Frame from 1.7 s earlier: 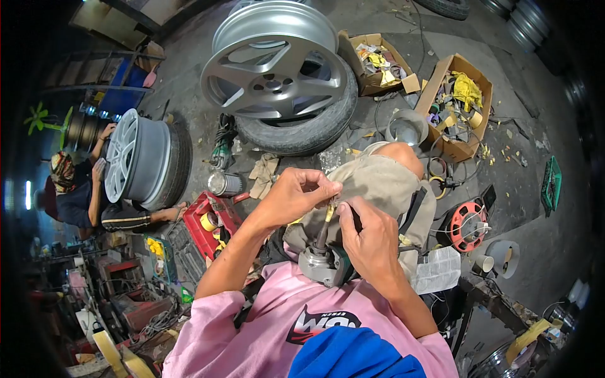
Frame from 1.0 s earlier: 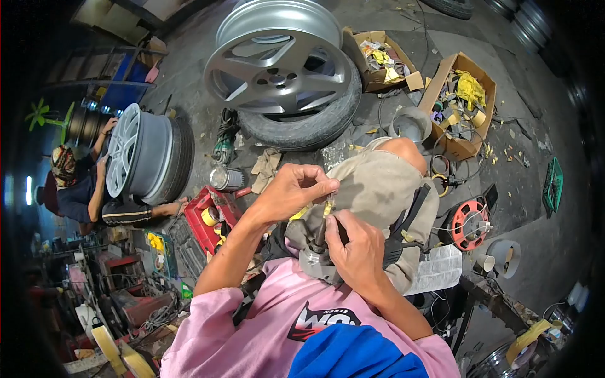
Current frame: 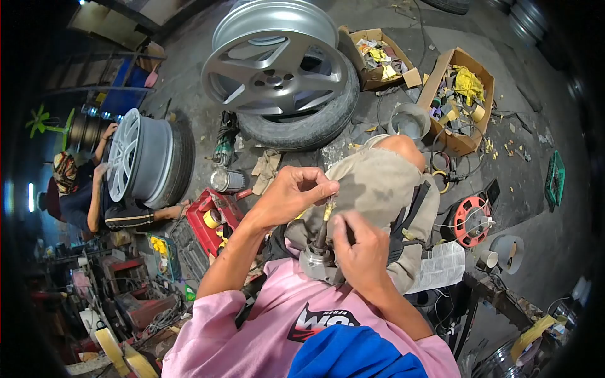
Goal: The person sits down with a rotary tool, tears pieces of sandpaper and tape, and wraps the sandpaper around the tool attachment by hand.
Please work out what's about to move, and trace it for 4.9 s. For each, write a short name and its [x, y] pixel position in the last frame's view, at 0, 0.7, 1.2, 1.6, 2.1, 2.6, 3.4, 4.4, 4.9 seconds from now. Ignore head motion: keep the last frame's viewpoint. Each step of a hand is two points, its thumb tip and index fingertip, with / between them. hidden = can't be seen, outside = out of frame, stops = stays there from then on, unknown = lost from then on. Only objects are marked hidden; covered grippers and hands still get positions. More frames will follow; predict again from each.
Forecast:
dark flat knife blade: [349, 233] [342, 236] [348, 219] [340, 236] [347, 222] [351, 240] [358, 233] [351, 229] [342, 237]
left hand: [337, 187]/[330, 199] [337, 189]/[329, 199] [337, 189]/[330, 199] [337, 188]/[329, 198] [337, 192]/[328, 200] [336, 194]/[329, 202] [339, 196]/[330, 205] [340, 194]/[328, 204] [337, 200]/[326, 208]
right hand: [336, 218]/[341, 223] [332, 223]/[338, 230] [337, 206]/[345, 216] [330, 224]/[338, 231] [337, 209]/[345, 216] [339, 225]/[345, 233] [344, 220]/[348, 224] [341, 215]/[347, 223] [332, 226]/[340, 230]

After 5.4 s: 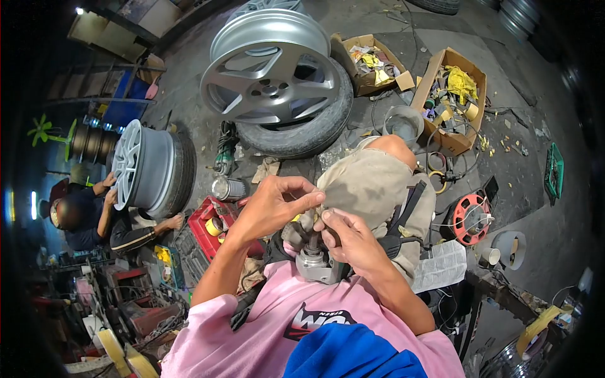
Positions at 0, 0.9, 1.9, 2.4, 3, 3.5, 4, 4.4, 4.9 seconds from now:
dark flat knife blade: [335, 217] [336, 188] [341, 189] [340, 205] [339, 225] [330, 239] [326, 240] [333, 228] [336, 230]
left hand: [321, 200]/[316, 203] [315, 204]/[311, 204] [315, 206]/[314, 210] [324, 197]/[329, 196] [327, 199]/[324, 204] [324, 202]/[317, 208] [323, 205]/[315, 210] [326, 204]/[319, 208] [327, 203]/[320, 208]
right hand: [327, 212]/[316, 232] [319, 191]/[323, 192] [326, 193]/[324, 197] [338, 214]/[339, 215] [326, 214]/[332, 216] [320, 232]/[327, 235] [319, 230]/[325, 232] [323, 217]/[328, 219] [327, 218]/[331, 218]

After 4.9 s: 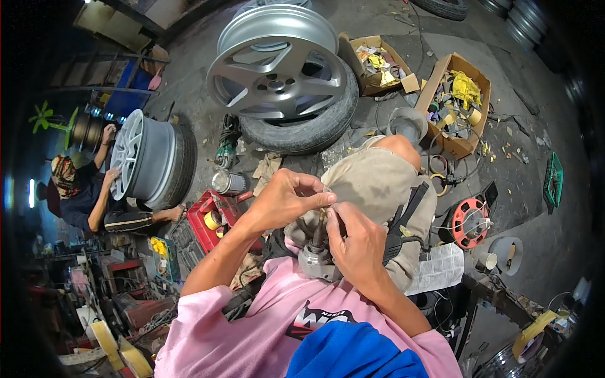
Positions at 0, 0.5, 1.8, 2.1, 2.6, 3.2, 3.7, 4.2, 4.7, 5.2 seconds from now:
dark flat knife blade: [341, 226] hidden [338, 235] [343, 235] [341, 195] [343, 196] [348, 200] [370, 215] [379, 271] [406, 233]
scrap of yellow masking tape: [323, 215] [324, 215] hidden [317, 203] [319, 202] [327, 216] [328, 208] [334, 218] [338, 256] [376, 226]
small worn sandpaper scrap: hidden hidden hidden [320, 189] [323, 188] [329, 190] [333, 191] [341, 196] [325, 184] [340, 149]
left hand: [333, 198]/[326, 204] [333, 203]/[325, 206] [324, 205]/[313, 200] [317, 207]/[308, 209] [315, 203]/[314, 202] [326, 208]/[329, 204] [327, 185]/[338, 180] [342, 205]/[345, 207] [340, 198]/[326, 197] [347, 159]/[342, 158]
right hand: [333, 213]/[338, 213] [331, 228]/[336, 230] [328, 226]/[333, 227] [332, 226]/[335, 226] [332, 199]/[335, 191] [331, 197]/[329, 198] [332, 209]/[333, 200] [342, 218]/[345, 218] [344, 259]/[356, 260] [386, 220]/[390, 228]

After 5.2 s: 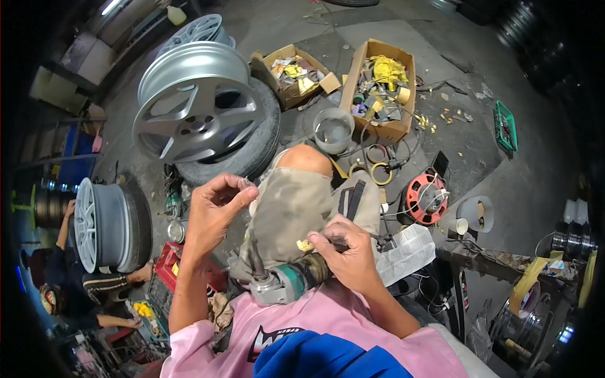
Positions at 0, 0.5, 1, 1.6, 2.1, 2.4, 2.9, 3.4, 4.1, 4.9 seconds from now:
dark flat knife blade: [337, 243] [357, 215] [393, 159] hidden hidden hidden hidden hidden [319, 96] [341, 268]
scrap of yellow masking tape: [304, 246] [333, 203] hidden hidden hidden hidden hidden hidden hidden hidden
small worn sandpaper scrap: [246, 184] [329, 211] [376, 148] hidden hidden hidden hidden hidden hidden hidden
small cardboard box of sandpaper scraps: [295, 77] [295, 77] [295, 77] [295, 77] [291, 76] [301, 80] [313, 84] stops
reddish-brown sandpaper piece: hidden hidden hidden hidden hidden hidden hidden [305, 93] [296, 105] [308, 272]
left hand: [254, 192]/[251, 192] [322, 217]/[332, 201] [260, 167]/[255, 166] [234, 161]/[231, 159] [210, 154]/[213, 151] [199, 171]/[201, 170] [197, 166]/[194, 172] [195, 164]/[195, 166] [218, 187]/[210, 187] [303, 286]/[306, 266]
right hand: [312, 238]/[320, 243] [334, 213]/[332, 205] [375, 153]/[377, 151] [352, 108]/[359, 105] [319, 93]/[322, 88] [330, 94]/[333, 92] [307, 97]/[310, 94] [309, 98]/[310, 96] [298, 107]/[298, 106] [318, 283]/[318, 271]

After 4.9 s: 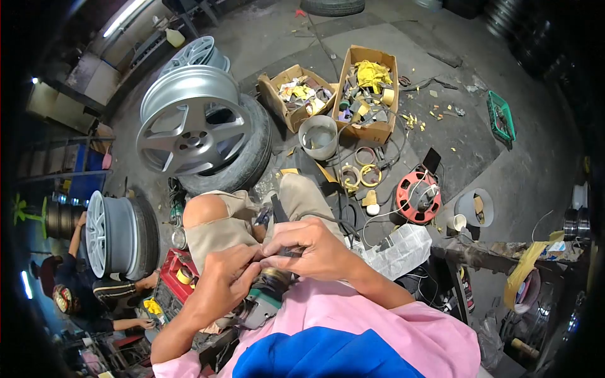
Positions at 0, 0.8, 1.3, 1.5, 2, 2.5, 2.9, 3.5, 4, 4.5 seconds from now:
dark flat knife blade: [291, 251] hidden hidden hidden hidden hidden [248, 244] hidden hidden hidden
reddish-brown sandpaper piece: [262, 254] [230, 234] [220, 242] [234, 248] [224, 255] [226, 249] [228, 245] [204, 237] [216, 224] [221, 222]
left hand: [260, 268]/[262, 250] [230, 249]/[230, 234] [222, 252]/[224, 243] [226, 264]/[228, 262] [220, 269]/[222, 257] [219, 271]/[222, 266] [227, 252]/[229, 244] [198, 240]/[199, 234] [207, 223]/[212, 215] [211, 221]/[216, 216]
right hand: [269, 263]/[269, 252] [223, 244]/[234, 233] [219, 251]/[221, 233] [229, 260]/[236, 247] [219, 260]/[227, 246] [212, 263]/[222, 260] [231, 252]/[226, 236] [357, 207]/[366, 205] [279, 195]/[280, 185] [230, 238]/[228, 222]

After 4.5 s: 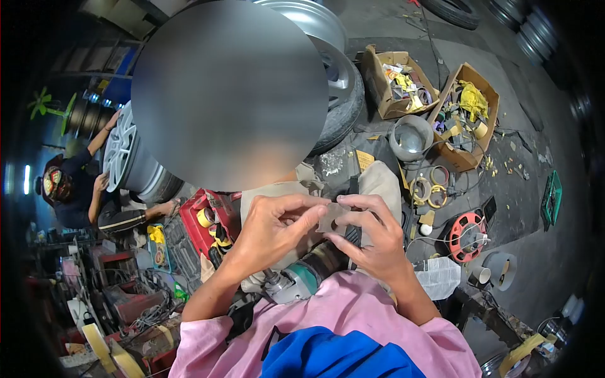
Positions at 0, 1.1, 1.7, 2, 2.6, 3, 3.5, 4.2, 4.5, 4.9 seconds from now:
reddish-brown sandpaper piece: [331, 216] [358, 213] [354, 219] [363, 211] [373, 211] [364, 218] [327, 229] [261, 185] [243, 142] [308, 163]
left hand: [321, 212]/[325, 205] [338, 210]/[332, 205] [343, 205]/[342, 202] [337, 213]/[330, 210] [354, 213]/[351, 200] [357, 226]/[350, 222] [320, 234]/[312, 233] [255, 191]/[256, 184] [239, 143]/[242, 143] [306, 164]/[308, 165]
right hand: [332, 237]/[343, 222] [353, 228]/[370, 219] [348, 238]/[361, 226] [353, 225]/[372, 218] [381, 211]/[381, 211] [370, 213]/[373, 204] [419, 187]/[413, 182] [421, 224]/[426, 227] [411, 232]/[420, 229] [432, 229]/[434, 233]

